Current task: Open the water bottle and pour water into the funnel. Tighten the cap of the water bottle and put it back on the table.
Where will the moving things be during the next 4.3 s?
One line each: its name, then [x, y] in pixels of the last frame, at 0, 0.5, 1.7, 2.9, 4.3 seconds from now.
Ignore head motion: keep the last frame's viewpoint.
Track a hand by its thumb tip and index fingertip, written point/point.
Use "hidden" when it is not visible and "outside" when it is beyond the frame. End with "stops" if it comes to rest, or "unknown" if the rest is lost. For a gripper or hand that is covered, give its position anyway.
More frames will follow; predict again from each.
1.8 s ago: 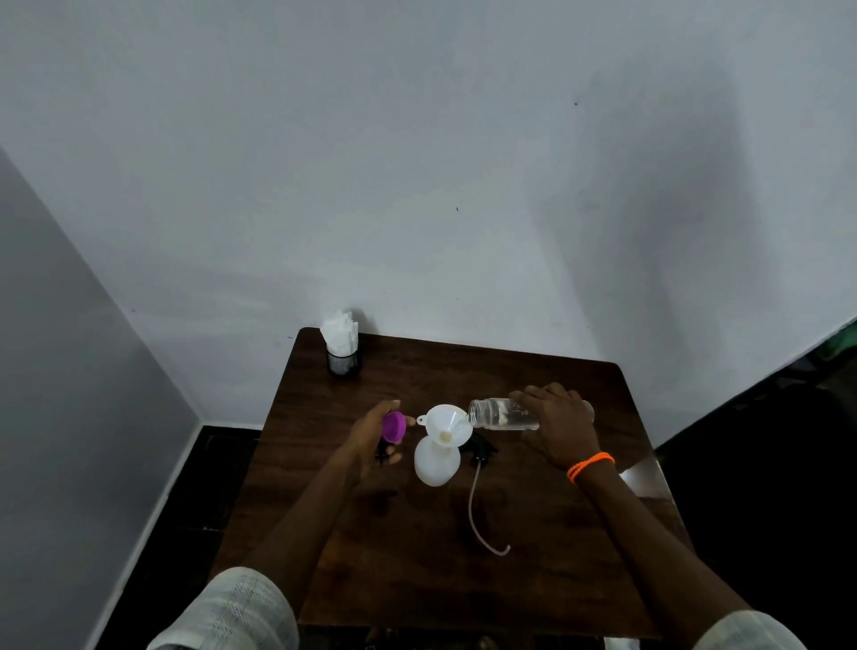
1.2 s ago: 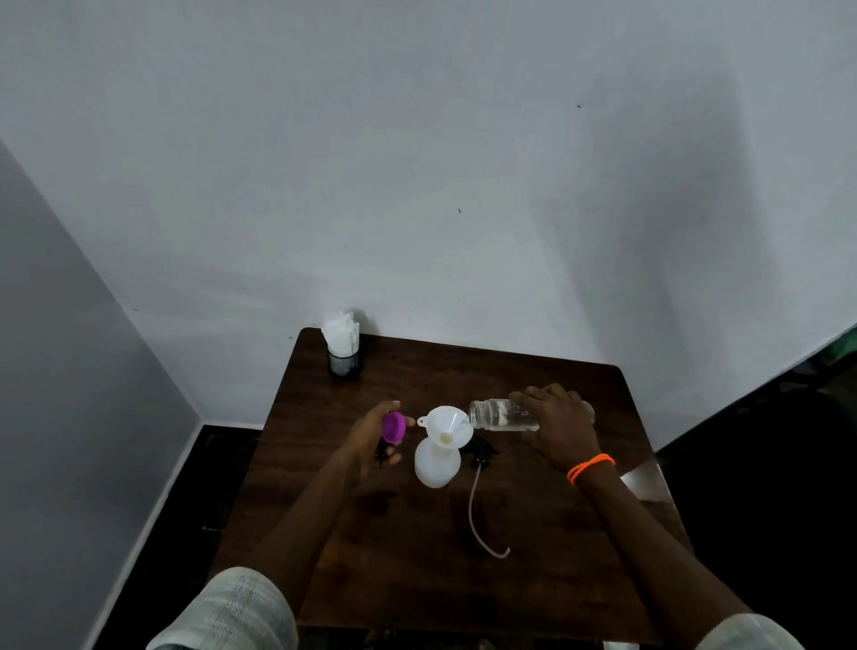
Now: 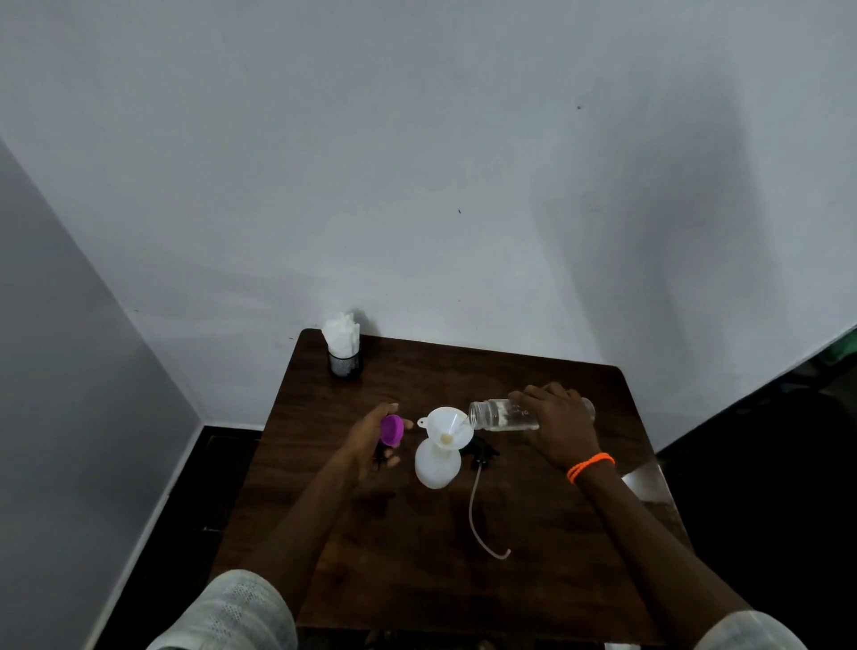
clear water bottle: [525, 415] [524, 415] [522, 412] [494, 396] [482, 373]
purple bottle cap: [391, 429] [391, 432] [391, 427] [453, 345] [482, 303]
left hand: [394, 406]/[411, 431] [395, 410]/[410, 434] [381, 393]/[403, 429] [469, 360]/[453, 336] [473, 306]/[476, 294]
right hand: [524, 443]/[517, 408] [525, 444]/[515, 408] [524, 436]/[512, 405] [486, 423]/[495, 384] [468, 379]/[478, 351]

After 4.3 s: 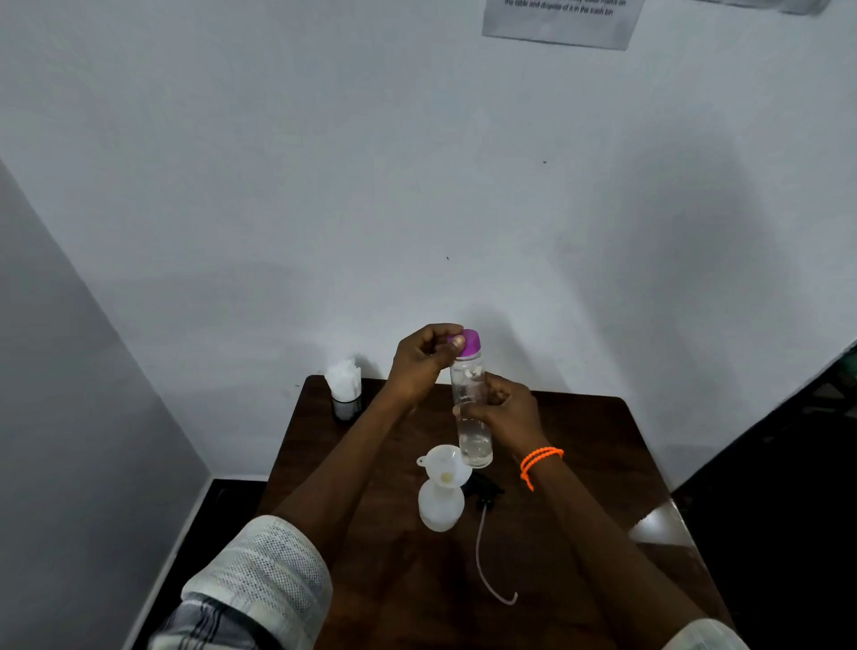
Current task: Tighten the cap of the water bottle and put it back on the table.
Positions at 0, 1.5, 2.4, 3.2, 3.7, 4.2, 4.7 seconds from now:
clear water bottle: [471, 409] [460, 400] [466, 397] [465, 393] [454, 390] [421, 382] [411, 382]
purple bottle cap: [466, 342] [456, 335] [467, 336] [469, 329] [453, 327] [431, 336] [411, 352]
left hand: [458, 345]/[460, 334] [465, 343]/[448, 321] [461, 329]/[469, 336] [466, 342]/[455, 326] [453, 331]/[457, 328] [433, 341]/[434, 334] [401, 364]/[406, 367]
right hand: [458, 415]/[466, 388] [446, 405]/[455, 380] [454, 401]/[461, 373] [455, 394]/[461, 368] [445, 393]/[448, 367] [415, 379]/[424, 361] [401, 368]/[412, 367]

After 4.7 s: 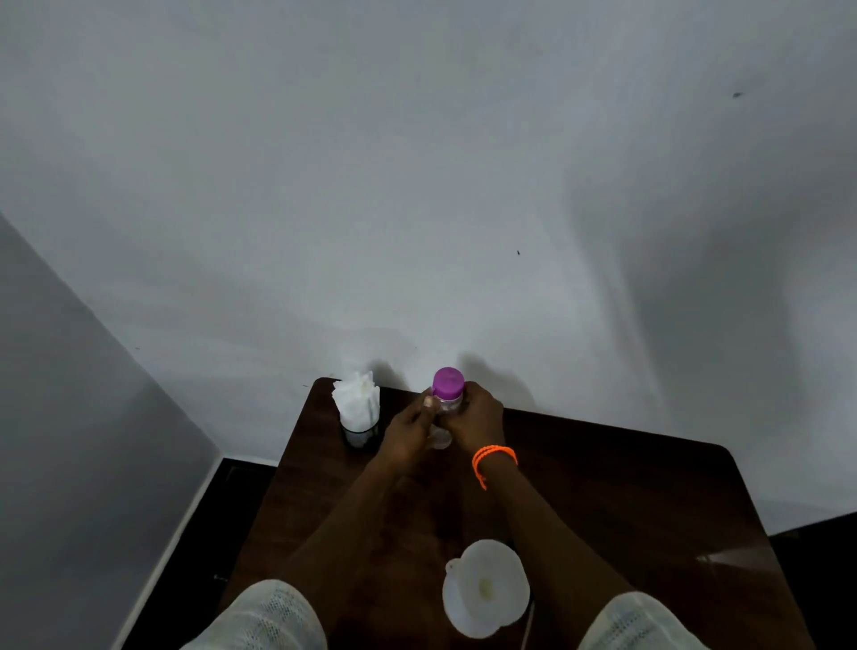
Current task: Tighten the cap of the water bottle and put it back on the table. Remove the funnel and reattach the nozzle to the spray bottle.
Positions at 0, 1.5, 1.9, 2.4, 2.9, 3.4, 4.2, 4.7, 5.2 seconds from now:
white funnel: [490, 580] [495, 576] [500, 572] [506, 514] [485, 471] [482, 448] stops
black spray nozzle with tube: [533, 578] [533, 578] [533, 578] [533, 578] [533, 578] [533, 578] [533, 578] [529, 563] [553, 536]
left hand: [434, 399]/[440, 397] [453, 569]/[461, 568] [456, 562]/[467, 564] [469, 495]/[473, 499] [462, 486]/[462, 483] [461, 463]/[463, 455] [445, 540]/[449, 529] outside/[464, 555] [489, 641]/[453, 553]
right hand: [433, 404]/[449, 401] [531, 586]/[530, 585] [535, 578]/[536, 575] [539, 537]/[539, 519] [487, 486]/[500, 475] [481, 467]/[496, 449] [539, 542]/[554, 537] [506, 575]/[541, 578] [544, 567]/[555, 546]

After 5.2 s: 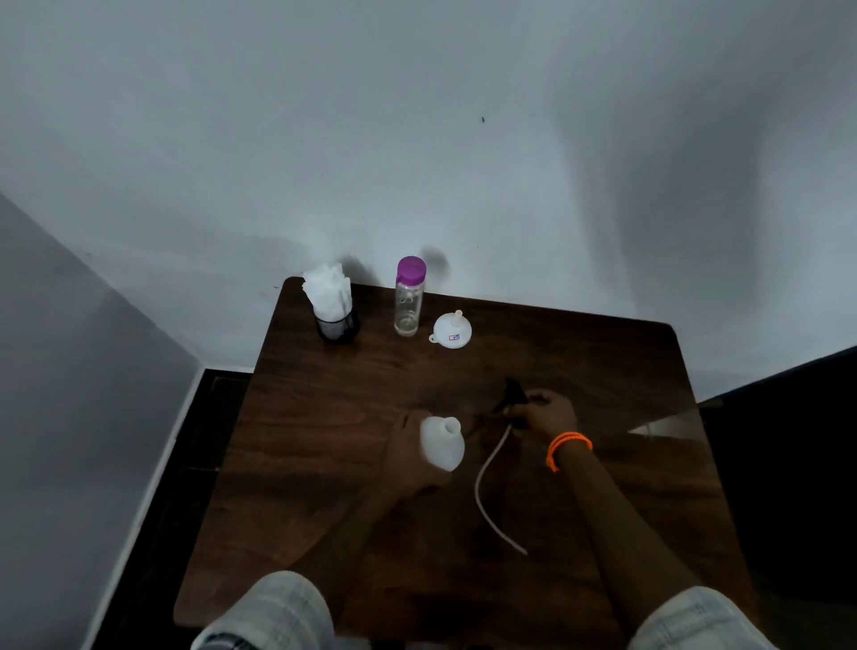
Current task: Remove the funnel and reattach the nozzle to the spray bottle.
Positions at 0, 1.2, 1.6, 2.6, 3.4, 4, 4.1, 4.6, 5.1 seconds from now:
white spray bottle: [442, 444] [434, 425] [426, 423] [441, 417] [430, 408] [449, 398] [451, 398] [460, 407] [455, 401]
black spray nozzle with tube: [514, 399] [617, 234] [623, 253] [704, 211] [679, 245] [471, 304] [462, 312] [465, 327] [454, 325]
left hand: [458, 475]/[427, 416] [451, 480]/[430, 421] [446, 479]/[423, 418] [469, 476]/[426, 394] [451, 460]/[419, 389] [481, 456]/[431, 372] [482, 453]/[431, 373] [487, 457]/[440, 381] [487, 452]/[435, 373]
right hand: [505, 421]/[516, 406] [600, 245]/[609, 238] [604, 272]/[629, 240] [673, 221]/[709, 202] [653, 265]/[689, 242] [465, 351]/[487, 311] [457, 355]/[479, 320] [438, 367]/[478, 343] [443, 383]/[444, 333]

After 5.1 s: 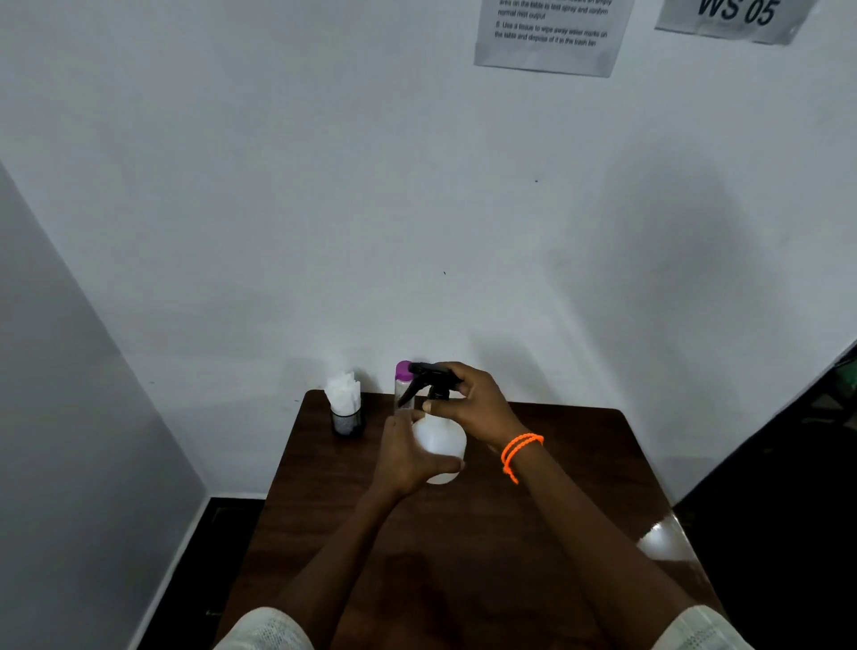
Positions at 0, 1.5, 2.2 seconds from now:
left hand: [462, 466]/[424, 419] [465, 479]/[431, 421] [464, 470]/[415, 438]
right hand: [427, 409]/[426, 379] [425, 408]/[451, 383] [416, 398]/[430, 409]

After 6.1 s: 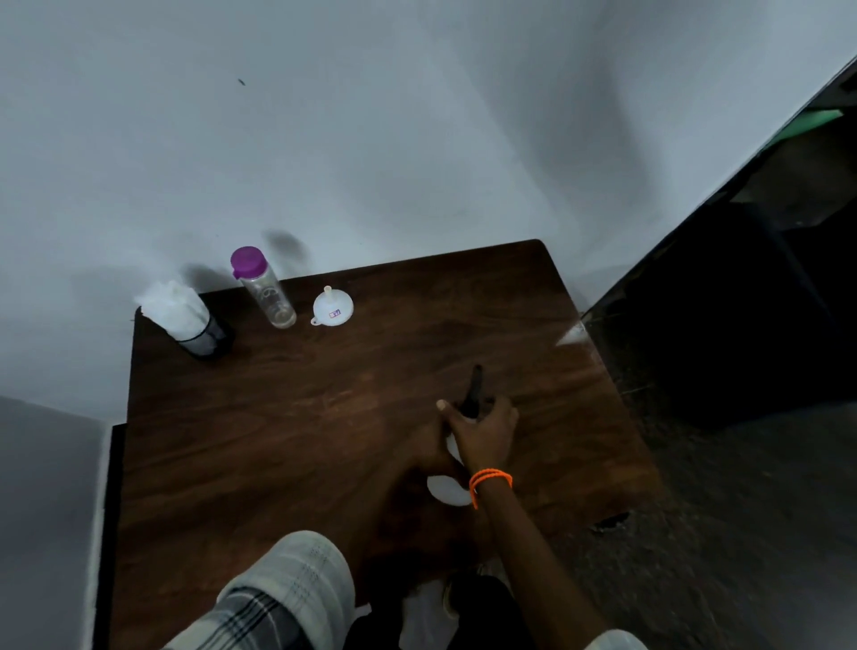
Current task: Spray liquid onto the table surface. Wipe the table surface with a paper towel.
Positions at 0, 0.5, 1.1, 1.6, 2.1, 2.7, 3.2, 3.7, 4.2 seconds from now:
white spray bottle: hidden [410, 369] [388, 299] [391, 290] stops
black spray nozzle with tube: hidden [412, 325] [392, 261] [396, 254] [388, 253] stops
white paper towel: hidden hidden hidden hidden hidden hidden [155, 310] [179, 352] [164, 398]

